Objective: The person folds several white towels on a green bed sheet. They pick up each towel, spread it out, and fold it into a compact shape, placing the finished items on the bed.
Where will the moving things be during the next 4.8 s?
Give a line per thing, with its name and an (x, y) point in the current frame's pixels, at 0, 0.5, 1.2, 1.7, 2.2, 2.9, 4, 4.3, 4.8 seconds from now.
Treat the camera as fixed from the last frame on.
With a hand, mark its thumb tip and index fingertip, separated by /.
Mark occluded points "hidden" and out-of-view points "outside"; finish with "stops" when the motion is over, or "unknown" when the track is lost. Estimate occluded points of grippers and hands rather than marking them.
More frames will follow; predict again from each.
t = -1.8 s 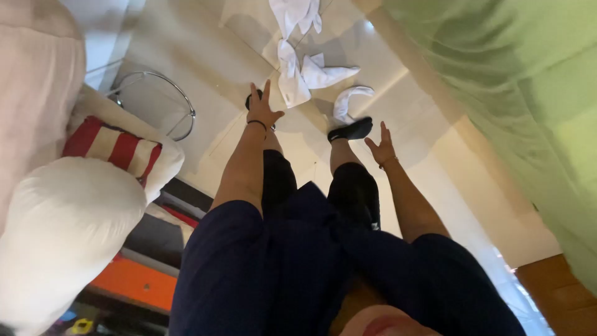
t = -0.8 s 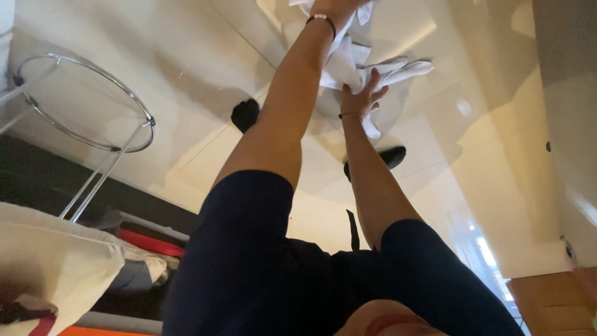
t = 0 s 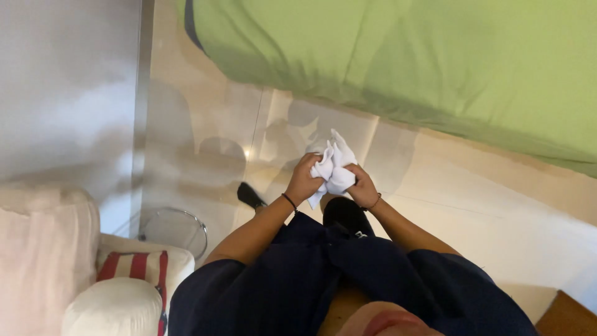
bunch of white towels: (332, 166) (359, 36) (247, 85) stops
small white towel: hidden hidden (393, 101) (402, 150) (501, 79) (491, 94) (456, 84) (454, 88) (429, 98)
left hand: (322, 176)/(323, 160) (333, 55)/(322, 9) (376, 107)/(379, 99) (384, 153)/(403, 137) (443, 144)/(476, 105) (443, 94)/(441, 87) (385, 127)/(389, 123) (385, 118)/(389, 113) (358, 139)/(361, 135)
right hand: (343, 186)/(338, 173) (396, 75)/(443, 46) (407, 114)/(427, 76) (409, 155)/(413, 141) (449, 144)/(453, 123) (558, 87)/(568, 84) (485, 151)/(485, 146) (497, 140)/(498, 134) (462, 162)/(447, 154)

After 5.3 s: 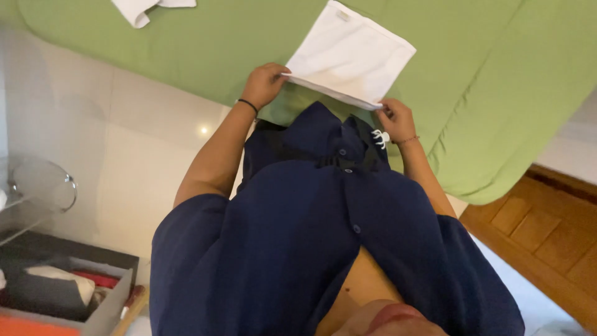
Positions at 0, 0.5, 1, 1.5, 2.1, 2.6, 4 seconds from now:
small white towel: (350, 56) (359, 53) (356, 57) (354, 48) (352, 48) (369, 24) (338, 55)
left hand: (285, 78)/(288, 73) (288, 81)/(292, 76) (288, 80)/(292, 75) (294, 83)/(295, 78) (282, 74)/(281, 74) outside (311, 91)/(319, 61)
right hand: (377, 111)/(380, 104) (382, 110)/(385, 108) (384, 107)/(385, 102) (374, 34)/(374, 29) (414, 54)/(418, 36) (448, 26)/(448, 27) (338, 87)/(346, 56)

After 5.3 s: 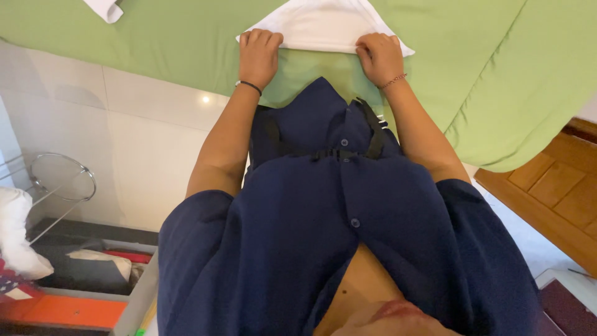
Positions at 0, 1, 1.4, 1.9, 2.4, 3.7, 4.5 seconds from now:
left hand: (275, 46)/(279, 42) (275, 45)/(278, 41) (270, 41)/(275, 40) (277, 46)/(276, 38) (273, 36)/(273, 35) (284, 38)/(289, 28) (293, 27)/(295, 22)
right hand: (358, 49)/(359, 46) (365, 47)/(365, 47) (372, 45)/(368, 47) (365, 55)/(365, 45) (365, 44)/(368, 44) (369, 41)/(364, 35) (354, 28)/(349, 28)

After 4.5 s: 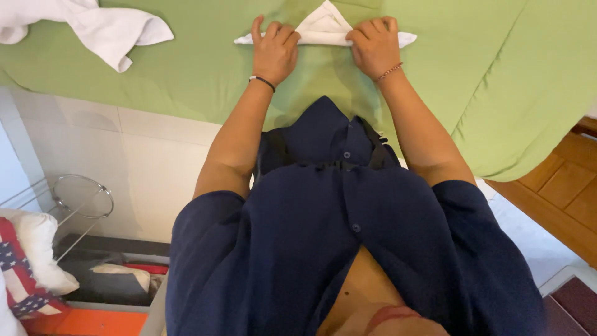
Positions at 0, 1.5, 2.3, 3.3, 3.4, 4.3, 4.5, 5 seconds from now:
small white towel: (325, 31) (333, 23) (337, 13) outside outside outside outside outside
left hand: (296, 44)/(298, 39) (312, 29)/(310, 19) (313, 20)/(313, 3) outside outside outside outside outside
right hand: (356, 41)/(351, 42) (344, 41)/(347, 26) (342, 27)/(350, 14) outside outside outside outside outside

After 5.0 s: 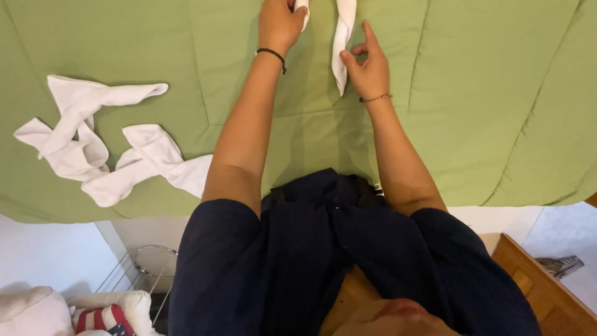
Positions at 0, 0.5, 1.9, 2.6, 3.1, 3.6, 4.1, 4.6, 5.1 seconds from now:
small white towel: (341, 23) (327, 55) (186, 145) (186, 145) hidden hidden hidden hidden hidden
small white towel: (84, 100) (84, 100) (113, 67) (299, 159) (338, 147) (315, 94) (313, 110) (321, 133) (338, 125)
left hand: (304, 8)/(292, 13) (301, 3)/(291, 8) (120, 83)/(106, 70) (280, 162)/(275, 165) (289, 113)/(287, 122) (237, 106)/(235, 100) (250, 133)/(252, 127) (271, 147)/(271, 145) (266, 146)/(266, 146)
right hand: (344, 53)/(367, 21) (334, 62)/(355, 33) (351, 130)/(347, 109) (312, 161)/(311, 153) (374, 151)/(376, 145) (334, 146)/(328, 140) (338, 145)/(337, 142) (348, 119)/(333, 106) unknown

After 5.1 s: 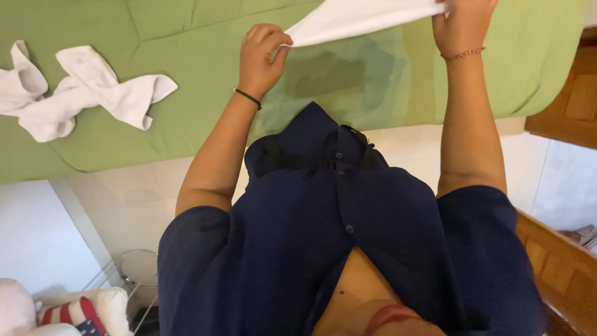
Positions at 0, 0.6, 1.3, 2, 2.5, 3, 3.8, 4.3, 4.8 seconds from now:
small white towel: (359, 17) (327, 37) (333, 45) (335, 56) (333, 56) (327, 56) (323, 57) (321, 55) (323, 61)
left hand: (285, 49)/(286, 45) (281, 75)/(283, 65) (279, 77)/(272, 60) (273, 79)/(264, 81) (271, 78)/(264, 76) (269, 77)/(265, 75) (268, 73)/(266, 74) (286, 82)/(289, 74) (264, 82)/(264, 79)

